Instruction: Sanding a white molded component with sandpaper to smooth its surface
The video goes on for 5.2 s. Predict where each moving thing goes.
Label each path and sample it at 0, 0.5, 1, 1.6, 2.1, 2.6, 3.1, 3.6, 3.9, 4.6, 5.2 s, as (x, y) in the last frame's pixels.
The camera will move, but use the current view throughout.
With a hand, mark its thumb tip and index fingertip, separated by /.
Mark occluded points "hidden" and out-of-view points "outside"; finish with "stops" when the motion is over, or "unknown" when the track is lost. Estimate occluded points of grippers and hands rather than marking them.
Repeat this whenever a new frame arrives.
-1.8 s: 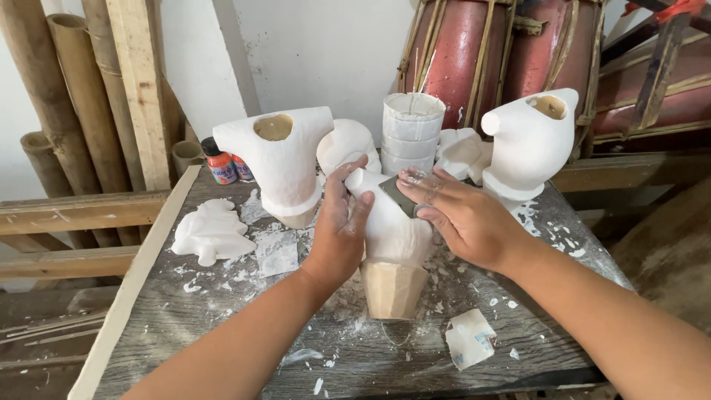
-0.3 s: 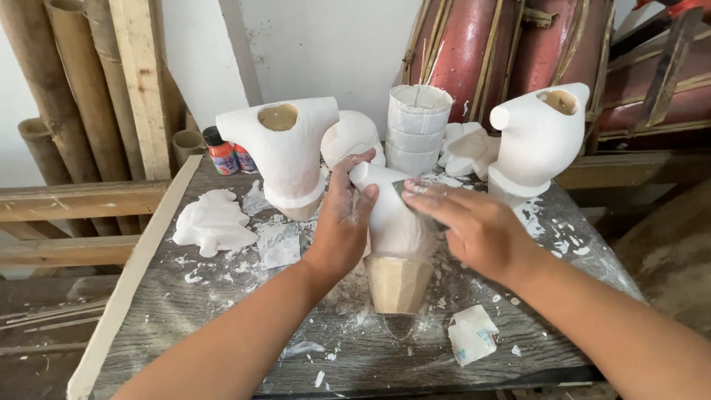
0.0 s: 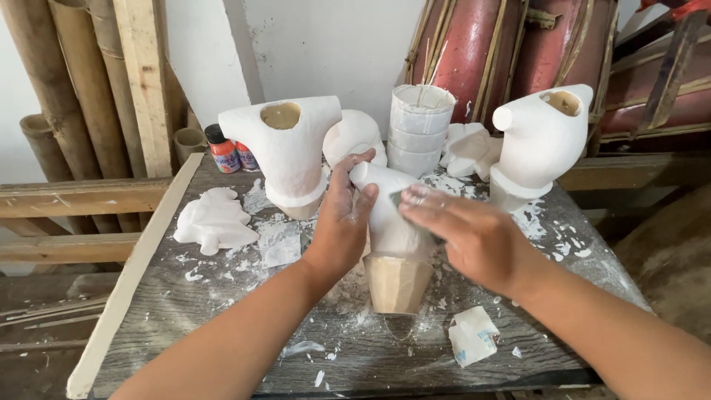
small dark gray sandpaper: (404, 204) (410, 196) (475, 182) (454, 192) (425, 167) (424, 166) (417, 189) (413, 186) (416, 187) (414, 199) (412, 203)
left hand: (372, 184)/(367, 157) (371, 183)/(366, 157) (370, 182)/(364, 156) (412, 208)/(405, 175) (396, 193)/(393, 196) (397, 194)/(392, 196) (399, 196)/(391, 194) (392, 195)/(393, 199) (392, 194)/(388, 182) (388, 190)/(376, 152) (385, 188)/(378, 153)
right hand: (432, 219)/(402, 218) (437, 216)/(414, 215) (458, 180)/(447, 166) (438, 195)/(442, 159) (466, 168)/(465, 141) (447, 185)/(446, 166) (442, 203)/(442, 180) (439, 196)/(431, 166) (438, 195)/(433, 171) (425, 196)/(426, 188) (428, 214)/(420, 201)

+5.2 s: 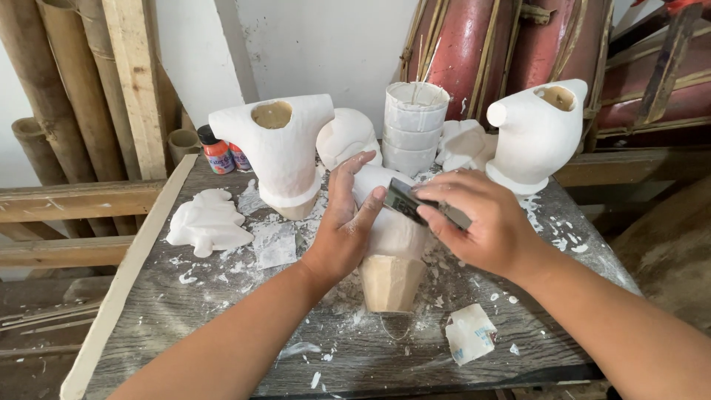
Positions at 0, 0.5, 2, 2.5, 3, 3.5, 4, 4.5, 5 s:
small dark gray sandpaper: (408, 201) (414, 188) (414, 193) (411, 197) (397, 222) (392, 231) (392, 226) (431, 172) (427, 175)
left hand: (380, 187)/(373, 151) (382, 186)/(371, 152) (379, 185)/(377, 166) (376, 185)/(372, 167) (370, 184)/(368, 166) (370, 184)/(368, 170) (371, 187)/(366, 164) (428, 232)/(334, 169) (426, 228)/(354, 168)
right hand: (424, 213)/(416, 199) (416, 209)/(416, 175) (428, 198)/(414, 200) (423, 202)/(413, 205) (408, 233)/(401, 233) (406, 236)/(394, 238) (403, 230)/(396, 233) (432, 174)/(441, 161) (425, 174)/(423, 174)

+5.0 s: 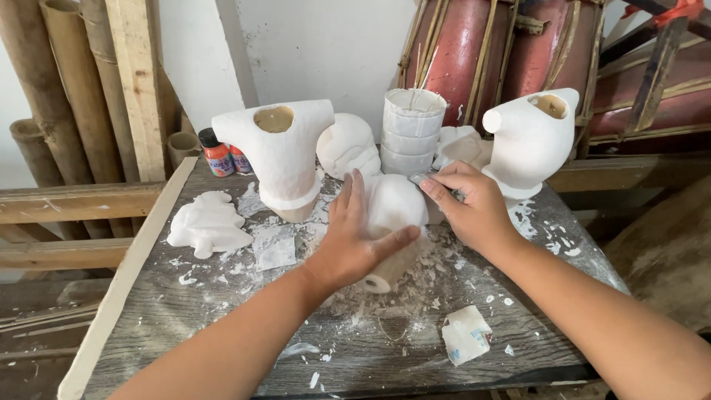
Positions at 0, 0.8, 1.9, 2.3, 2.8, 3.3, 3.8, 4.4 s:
white torso piece with long tan base: (391, 228) (390, 230) (385, 232) (390, 249) stops
small dark gray sandpaper: (424, 180) (410, 189) (427, 175) (401, 203) (406, 201) (417, 193) (390, 217) (398, 203)
left hand: (424, 231)/(354, 173) (421, 261)/(356, 159) (406, 274)/(390, 218) (440, 262)/(350, 199) (432, 271)/(349, 191) (431, 283)/(355, 196) (434, 276)/(355, 193) (435, 278)/(355, 190)
right hand: (422, 179)/(421, 179) (411, 197)/(414, 199) (426, 181)/(429, 179) (408, 209)/(396, 204) (413, 210)/(401, 202) (413, 197)/(412, 192) (406, 216)/(393, 212) (411, 205)/(405, 205)

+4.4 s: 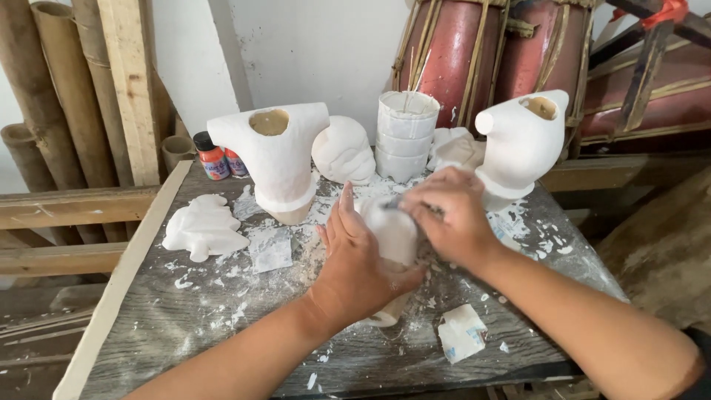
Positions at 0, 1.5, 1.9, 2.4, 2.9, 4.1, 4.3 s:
small dark gray sandpaper: (393, 204) (406, 196) (387, 214) (396, 203) (404, 197) (397, 203) (405, 196)
right hand: (405, 206)/(400, 206) (406, 200)/(406, 193) (402, 220)/(395, 214) (401, 212)/(399, 201) (408, 203)/(409, 198) (406, 213)/(399, 206) (412, 199)/(410, 191)

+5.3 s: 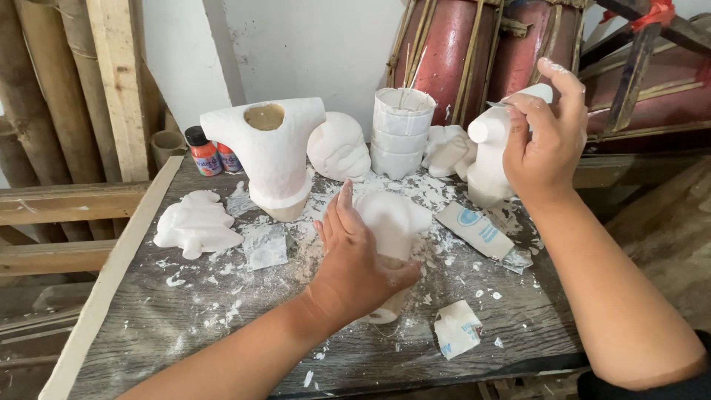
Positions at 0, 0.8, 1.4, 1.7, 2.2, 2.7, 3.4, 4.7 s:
small dark gray sandpaper: (502, 104) (514, 125) (480, 127) (491, 156) (391, 197) (507, 153) (470, 145) (568, 123)
white torso piece with rounded chest: (502, 147) (485, 156) (468, 161) (476, 157) (476, 157) (476, 157) (465, 152) (519, 184)
right hand: (520, 101)/(510, 99) (541, 125)/(522, 118) (502, 123)/(489, 117) (513, 166)/(499, 152) (403, 209)/(391, 192) (514, 163)/(505, 155) (499, 148)/(477, 141) (578, 124)/(566, 129)

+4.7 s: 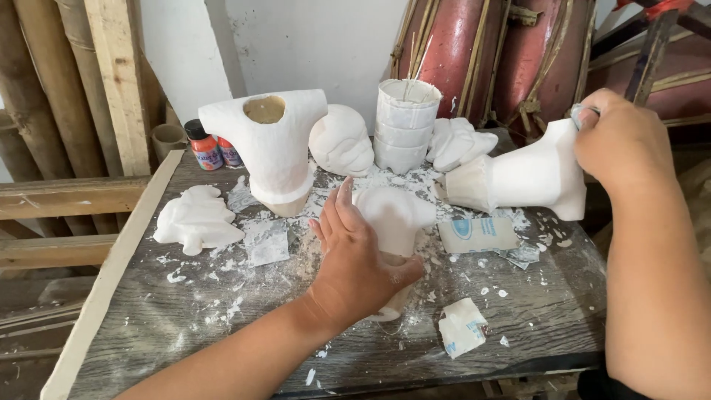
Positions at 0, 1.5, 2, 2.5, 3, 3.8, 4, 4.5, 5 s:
small dark gray sandpaper: (580, 113) (395, 196) (401, 191) (401, 187) (404, 193) (402, 196) (391, 218) (388, 230) (396, 214)
white torso piece with rounded chest: (528, 178) (510, 186) stops
left hand: (423, 263)/(348, 187) (426, 264)/(346, 183) (422, 271)/(350, 182) (422, 274)/(352, 185) (423, 273)/(353, 185) (421, 273)/(353, 188) (433, 275)/(350, 189) (417, 276)/(352, 185) (429, 278)/(349, 189)
right hand: (590, 114)/(578, 120) (411, 207)/(395, 200) (411, 198)/(401, 193) (411, 193)/(401, 187) (415, 199)/(404, 190) (417, 200)/(404, 194) (411, 229)/(394, 227) (406, 239)/(388, 242) (408, 227)/(397, 228)

